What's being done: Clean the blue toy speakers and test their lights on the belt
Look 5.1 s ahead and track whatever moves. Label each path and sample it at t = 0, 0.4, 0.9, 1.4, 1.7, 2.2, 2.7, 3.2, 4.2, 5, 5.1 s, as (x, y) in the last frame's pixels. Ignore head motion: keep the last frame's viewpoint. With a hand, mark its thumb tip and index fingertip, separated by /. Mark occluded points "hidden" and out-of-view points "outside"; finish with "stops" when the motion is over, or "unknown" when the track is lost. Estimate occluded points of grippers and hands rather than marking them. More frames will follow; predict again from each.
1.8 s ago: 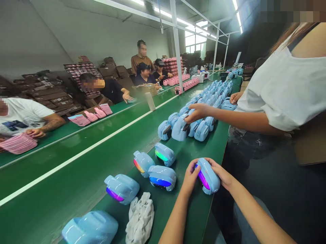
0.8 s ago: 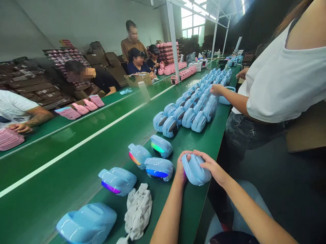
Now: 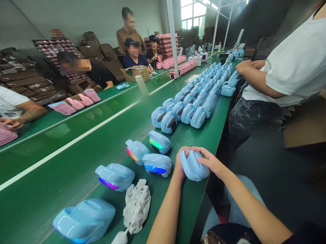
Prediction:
light blue toy speaker with LED strip: (194, 165) (194, 165) (194, 165) (195, 164) (195, 164) (194, 164) (195, 164) (201, 164) (203, 165) stops
left hand: (189, 151)/(190, 151) (189, 151)/(191, 151) (190, 152)/(190, 152) (190, 151)/(191, 152) (190, 151)/(191, 152) (191, 151)/(192, 151) (190, 151)/(192, 151) (196, 159)/(196, 146) (200, 163)/(199, 149) (200, 164)/(199, 151) (198, 160)/(198, 151)
right hand: (197, 159)/(192, 150) (196, 159)/(193, 150) (195, 162)/(192, 152) (196, 161)/(193, 151) (194, 161)/(192, 152) (198, 160)/(200, 162) (200, 159)/(202, 164) (202, 143)/(204, 146) (204, 147)/(205, 148) unknown

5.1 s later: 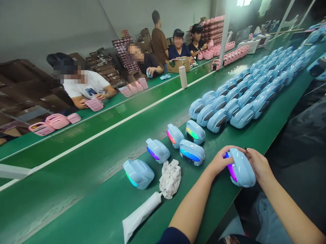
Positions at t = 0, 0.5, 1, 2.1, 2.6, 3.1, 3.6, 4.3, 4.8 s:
light blue toy speaker with LED strip: (240, 167) (236, 166) (239, 166) (151, 186) (113, 192) (136, 184) stops
light blue toy speaker with LED strip: hidden hidden hidden (231, 129) (231, 129) (231, 129) (233, 126) (233, 163) (230, 166)
left hand: (240, 159)/(239, 150) (240, 156)/(240, 149) (244, 163)/(245, 149) (135, 174)/(146, 165) (105, 181)/(107, 180) (129, 180)/(119, 164) (234, 124)/(237, 119) (241, 148)/(238, 150) (242, 150)/(238, 153)
right hand: (245, 150)/(246, 150) (247, 147)/(247, 150) (246, 146)/(247, 149) (245, 151)/(246, 153) (246, 151)/(245, 152) (256, 149)/(252, 150) (286, 164)/(282, 167) (265, 161)/(259, 165) (248, 165)/(247, 169)

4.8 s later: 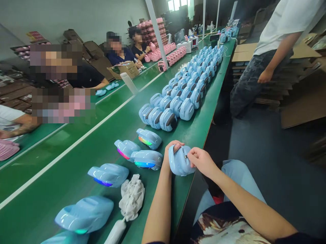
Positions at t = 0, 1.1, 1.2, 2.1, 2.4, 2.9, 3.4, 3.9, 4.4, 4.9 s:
left hand: (181, 145)/(180, 148) (184, 145)/(184, 148) (184, 145)/(184, 148) (183, 146)/(183, 148) (182, 144)/(183, 146) (178, 142)/(179, 145) stops
right hand: (188, 155)/(189, 159) (191, 154)/(192, 159) (190, 155)/(191, 159) (190, 156)/(192, 161) (190, 155)/(192, 160) (184, 153)/(185, 156) (183, 151)/(185, 155) (182, 152)/(185, 157) stops

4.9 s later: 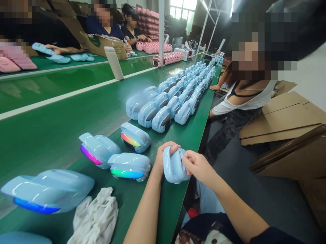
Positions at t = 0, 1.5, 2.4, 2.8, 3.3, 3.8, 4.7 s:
light blue toy speaker with LED strip: (176, 165) (175, 164) (174, 164) (174, 164) (175, 165) (173, 164) (185, 161)
left hand: (180, 146)/(180, 149) (179, 146)/(179, 150) (177, 147)/(178, 150) (178, 147)/(178, 150) (177, 148)/(177, 151) (176, 147)/(177, 150) (182, 157)/(184, 143)
right hand: (183, 160)/(186, 166) (183, 160)/(186, 166) (182, 160)/(187, 168) (180, 159)/(187, 166) (180, 161)/(178, 145) (178, 161)/(178, 146) (194, 153)/(186, 147)

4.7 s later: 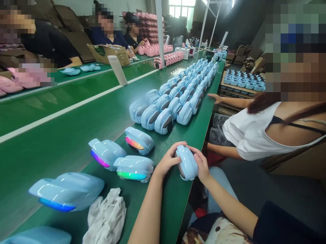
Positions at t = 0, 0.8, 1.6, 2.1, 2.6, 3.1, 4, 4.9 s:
left hand: (184, 158)/(185, 144) (189, 157)/(189, 146) (186, 159)/(188, 146) (187, 159)/(188, 146) (187, 159)/(188, 147) (189, 156)/(188, 147) (187, 153)/(188, 146) (182, 149)/(183, 149)

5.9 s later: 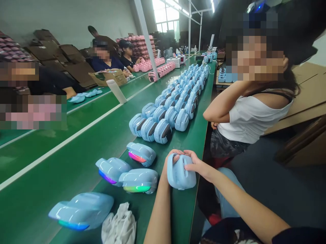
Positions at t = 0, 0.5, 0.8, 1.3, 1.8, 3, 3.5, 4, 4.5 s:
light blue toy speaker with LED strip: (181, 171) (180, 171) (185, 171) (188, 170) (190, 170) (191, 168) stops
left hand: (179, 156)/(179, 156) (178, 154)/(179, 156) (183, 154)/(183, 156) (186, 153)/(186, 155) (187, 157)/(188, 152) (188, 166)/(189, 151) (188, 166)/(190, 151) (187, 162)/(189, 150) (189, 162)/(190, 151)
right hand: (185, 166)/(185, 152) (182, 166)/(184, 152) (191, 164)/(192, 166) (192, 166)/(194, 169) (203, 154)/(203, 157) (186, 144)/(189, 147) stops

